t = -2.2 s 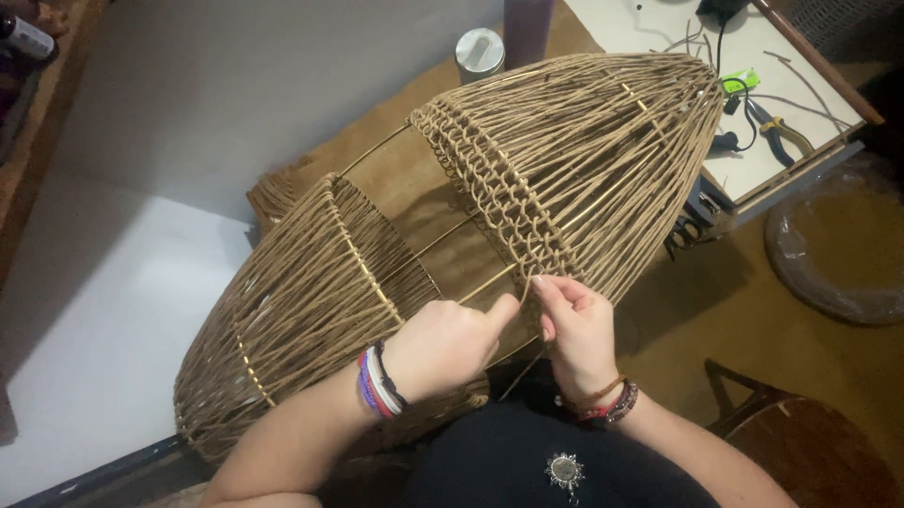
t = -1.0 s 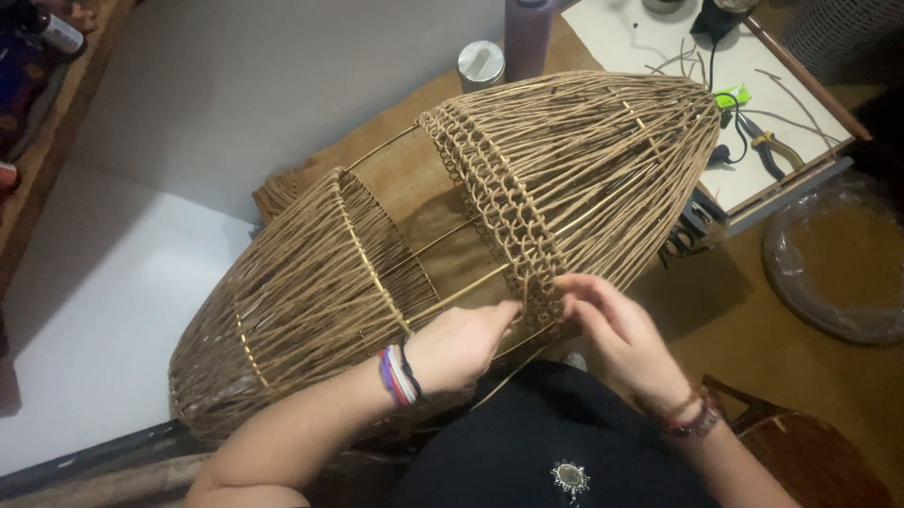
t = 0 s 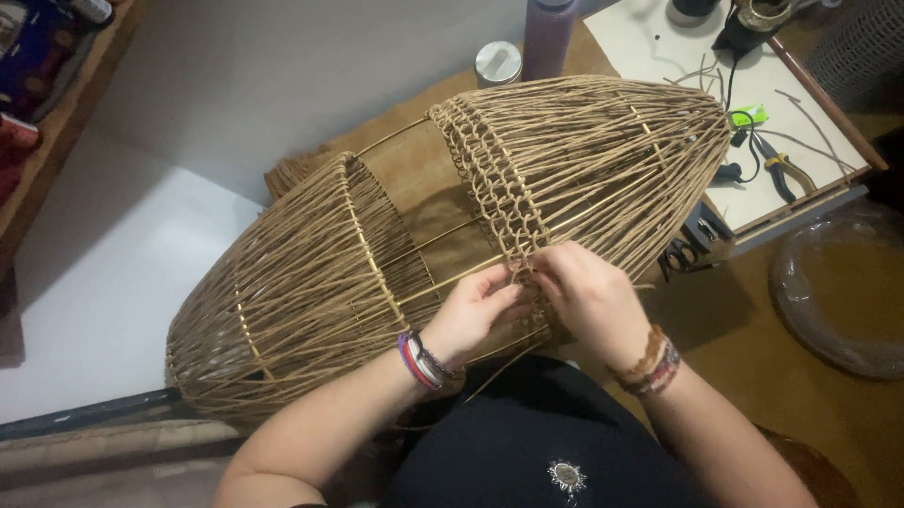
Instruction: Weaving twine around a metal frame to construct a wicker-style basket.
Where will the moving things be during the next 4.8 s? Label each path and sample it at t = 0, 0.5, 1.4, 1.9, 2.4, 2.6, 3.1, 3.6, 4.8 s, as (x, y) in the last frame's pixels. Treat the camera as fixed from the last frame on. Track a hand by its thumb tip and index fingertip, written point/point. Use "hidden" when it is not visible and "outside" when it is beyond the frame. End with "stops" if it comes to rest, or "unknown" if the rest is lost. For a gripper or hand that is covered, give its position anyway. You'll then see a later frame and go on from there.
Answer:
long strand of tan twine: (525, 279) (518, 286) (529, 300) (580, 332) (562, 322) (562, 338) (569, 329) (557, 324) (578, 309)
left hand: (532, 291)/(540, 265) (516, 305)/(518, 285) (514, 315)/(534, 260) (524, 338)/(503, 328) (549, 329)/(540, 334) (554, 336)/(533, 330) (561, 340)/(544, 346) (553, 354)/(545, 349) (507, 349)/(485, 358)
right hand: (539, 277)/(535, 268) (528, 300)/(526, 287) (522, 309)/(530, 308) (667, 289)/(667, 310) (572, 347)/(558, 323) (575, 340)/(568, 342) (569, 353)/(572, 349) (577, 365)/(558, 318) (666, 288)/(667, 278)

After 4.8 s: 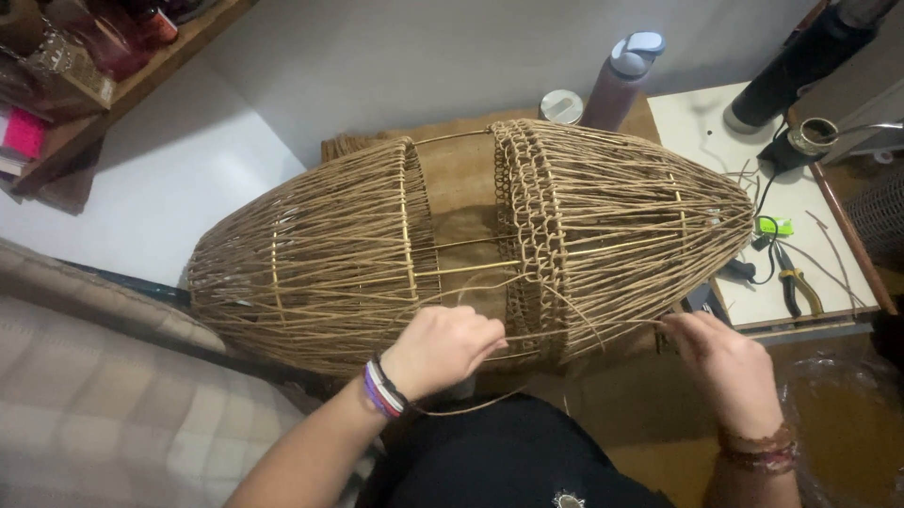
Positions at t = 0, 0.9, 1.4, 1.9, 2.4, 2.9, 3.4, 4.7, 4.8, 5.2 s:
long strand of tan twine: (579, 327) (555, 343) (546, 351) (551, 338) (558, 327) (556, 346) (547, 363) (562, 334) stops
left hand: (505, 342)/(481, 344) (509, 345)/(490, 347) (544, 357)/(523, 357) (514, 342)/(502, 343) (497, 343)/(481, 345) (519, 352)/(504, 356) (547, 369)/(522, 369) (508, 348)/(500, 347) (501, 349)/(490, 347) (511, 346)/(505, 345)
right hand: (665, 334)/(668, 326) (635, 338)/(628, 300) (556, 367)/(553, 353) (610, 347)/(596, 340) (643, 324)/(647, 324) (612, 346)/(602, 305) (546, 387)/(554, 374) (659, 338)/(644, 323) (661, 328)/(653, 312) (642, 341)/(626, 321)

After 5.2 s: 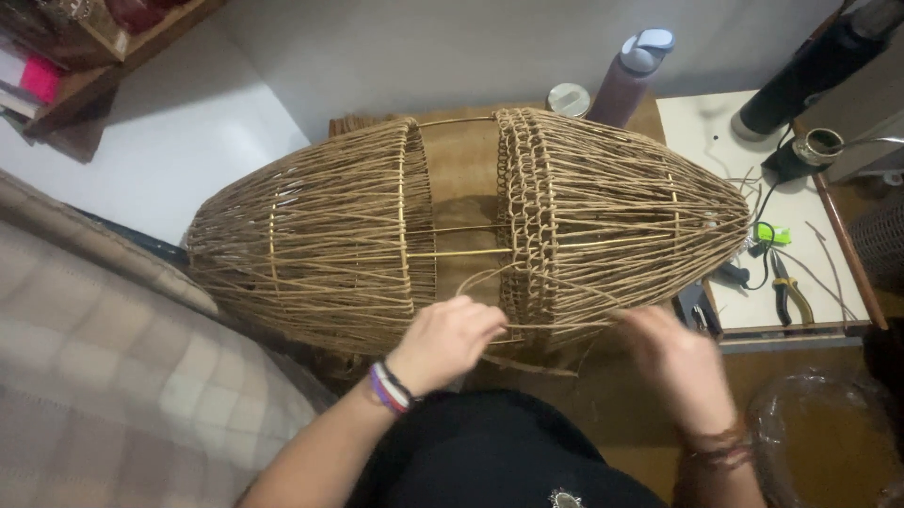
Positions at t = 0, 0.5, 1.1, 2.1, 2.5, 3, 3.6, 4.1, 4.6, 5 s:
long strand of tan twine: (554, 326) (550, 347) (505, 356) (495, 342) (554, 310) (574, 307) (581, 311) (567, 279) (492, 342) (576, 291)
left hand: (499, 330)/(494, 329) (529, 347)/(525, 342) (441, 350)/(431, 331) (413, 295)/(405, 304) (490, 341)/(531, 287) (487, 266)/(496, 249) (498, 265)/(498, 258) (491, 284)/(474, 290) (430, 358)/(418, 367) (518, 294)/(514, 263)
right hand: (629, 336)/(616, 315) (575, 362)/(570, 332) (581, 324)/(600, 303) (594, 323)/(617, 294) (603, 302)/(608, 285) (636, 321)/(625, 317) (634, 343)/(630, 335) (639, 317)/(640, 314) (595, 296)/(595, 305) (597, 303)/(583, 296)

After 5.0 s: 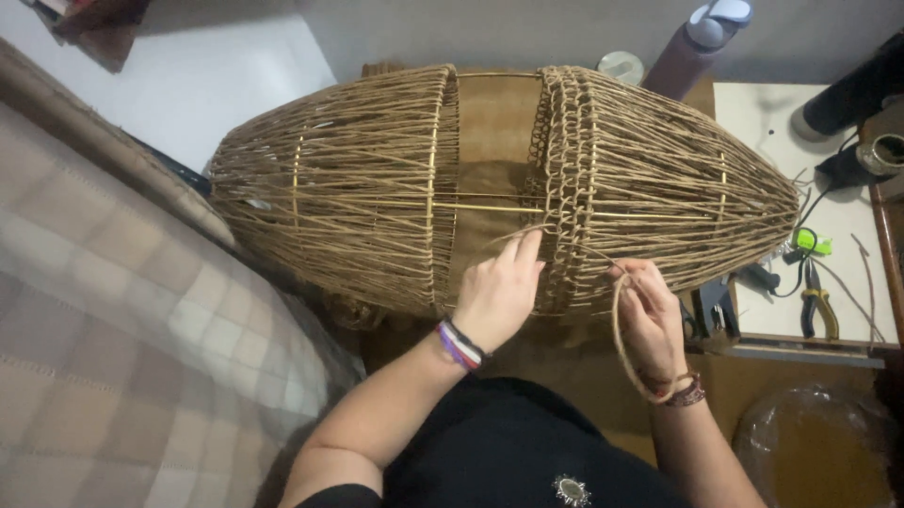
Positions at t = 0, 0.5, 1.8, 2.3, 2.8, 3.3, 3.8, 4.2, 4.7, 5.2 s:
long strand of tan twine: (600, 268) (494, 277) (547, 286) (543, 274) (499, 282) (494, 270) (507, 238) (502, 300) (496, 272) (524, 260)
left hand: (538, 264)/(539, 231) (444, 302)/(452, 291) (538, 271)/(538, 241) (533, 270)/(511, 287) (453, 298)/(459, 304) (475, 276)/(478, 269) (438, 243)/(443, 242) (497, 228)/(494, 224) (475, 260)/(473, 252) (499, 258)/(486, 260)
right hand: (620, 284)/(606, 275) (585, 284)/(591, 264) (575, 277)/(581, 274) (591, 270)/(587, 253) (573, 269)/(583, 270) (601, 255)/(597, 261) (607, 252)/(601, 256) (609, 249)/(601, 258) (616, 246)/(605, 257) (621, 241)/(609, 250)

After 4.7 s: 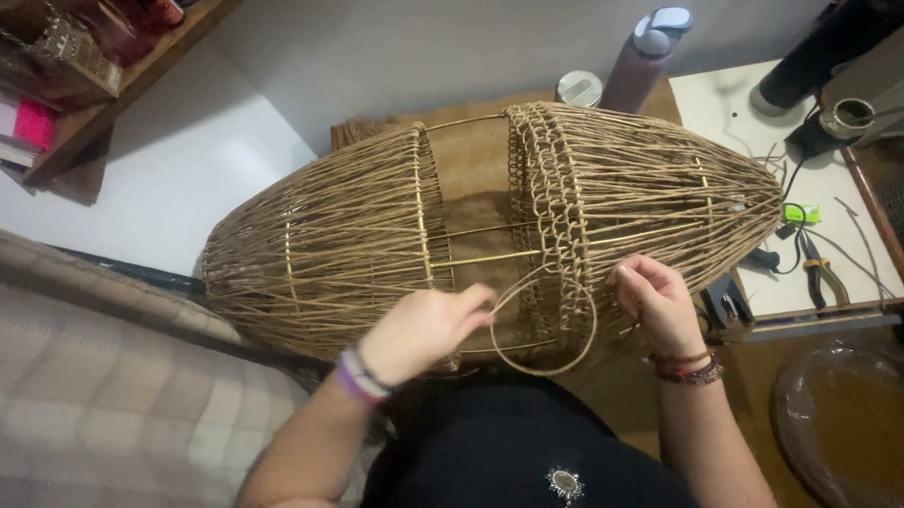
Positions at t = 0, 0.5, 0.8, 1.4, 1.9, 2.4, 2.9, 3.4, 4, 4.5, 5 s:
long strand of tan twine: (508, 317) (534, 299) (544, 294) (548, 301) (527, 296) (555, 286) (543, 281) (545, 292) (553, 315) (541, 314) (545, 288)
left hand: (487, 313)/(483, 304) (509, 304)/(496, 307) (515, 298)/(517, 273) (535, 294)/(535, 314) (474, 307)/(461, 310) (535, 285)/(523, 286) (519, 277)/(518, 268) (493, 303)/(530, 300) (514, 338)/(535, 345) (489, 318)/(534, 310) (558, 268)/(557, 274)
right hand: (621, 268)/(613, 280) (624, 262)/(614, 272) (622, 262)/(613, 273) (550, 325)/(552, 299) (587, 299)/(571, 304) (574, 307)/(569, 290) (567, 290)/(555, 288) (558, 287)/(551, 286) (564, 293)/(554, 295) (547, 293)/(545, 290) (541, 294)/(544, 313)

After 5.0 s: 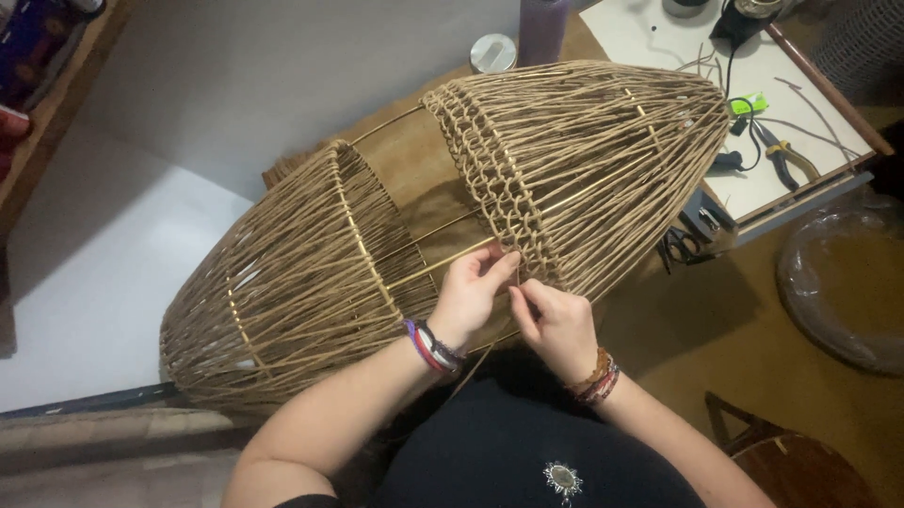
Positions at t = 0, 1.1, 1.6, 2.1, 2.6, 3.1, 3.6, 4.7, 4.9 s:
long strand of tan twine: (516, 282) (539, 268) (543, 268) (539, 264) (514, 278) (511, 297) (545, 271) (576, 303) (588, 321)
left hand: (522, 256)/(524, 262) (523, 262)/(525, 253) (530, 285)/(532, 262) (528, 284)/(526, 268) (509, 296)/(508, 277) (516, 339)/(512, 321) (515, 327)/(527, 302) (530, 341)/(510, 344) (550, 348)/(533, 362)
right hand: (513, 290)/(523, 308) (592, 268)/(572, 251) (571, 272)/(562, 261) (568, 265)/(567, 257) (523, 277)/(520, 277) (520, 282)/(522, 287) (541, 341)/(539, 334) (660, 289)/(663, 285) (668, 332)/(651, 276)

